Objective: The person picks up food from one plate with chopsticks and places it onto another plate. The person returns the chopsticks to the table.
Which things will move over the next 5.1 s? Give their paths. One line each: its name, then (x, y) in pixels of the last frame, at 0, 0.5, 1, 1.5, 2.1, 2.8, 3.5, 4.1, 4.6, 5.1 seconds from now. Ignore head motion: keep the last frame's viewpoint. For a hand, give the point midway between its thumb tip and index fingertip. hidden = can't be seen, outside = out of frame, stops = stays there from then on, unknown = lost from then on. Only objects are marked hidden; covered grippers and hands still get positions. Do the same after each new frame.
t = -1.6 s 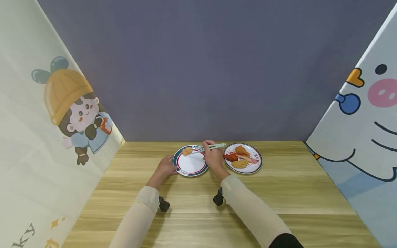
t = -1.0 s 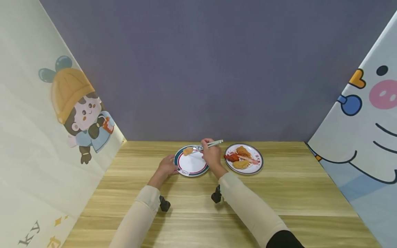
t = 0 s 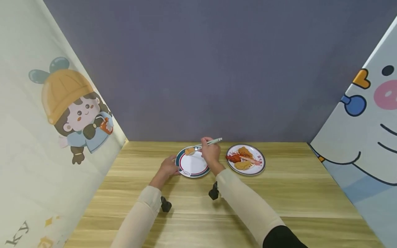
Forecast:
pale green chopsticks: (207, 144) (207, 145) (207, 147) (210, 146) (213, 146) (219, 146) (222, 147) (226, 148) (231, 149) (235, 149)
small golden fried nugget: (190, 152) (191, 150) (192, 152) (194, 153) (194, 154) (196, 153) (199, 152) (203, 152) (206, 152) (210, 151)
right hand: (204, 139) (204, 139) (203, 141) (208, 142) (212, 142) (218, 141) (222, 142) (227, 143) (234, 144) (239, 144)

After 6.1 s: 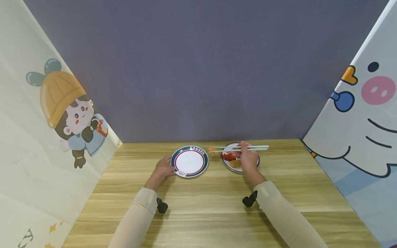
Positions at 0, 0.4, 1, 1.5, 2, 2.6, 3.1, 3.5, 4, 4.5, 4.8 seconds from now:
pale green chopsticks: (239, 149) (243, 149) (251, 150) (258, 151) (264, 153) (273, 154) (278, 156) (282, 157) (282, 157) (277, 155) (272, 154)
small golden fried nugget: (212, 149) (216, 148) (223, 149) (230, 148) (235, 149) (243, 150) (248, 151) stops
right hand: (243, 143) (248, 144) (257, 145) (263, 146) (270, 149) (279, 151) (284, 151) (286, 151) (285, 152) (278, 150) (272, 149)

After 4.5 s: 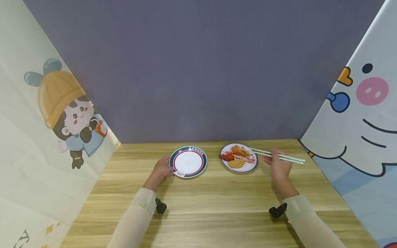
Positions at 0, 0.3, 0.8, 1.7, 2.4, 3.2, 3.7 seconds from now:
pale green chopsticks: (275, 155) (270, 154) (256, 158) (229, 182) (223, 191) (219, 198) (219, 198)
right hand: (275, 150) (269, 149) (255, 154) (224, 183) (221, 194) (221, 199) (221, 200)

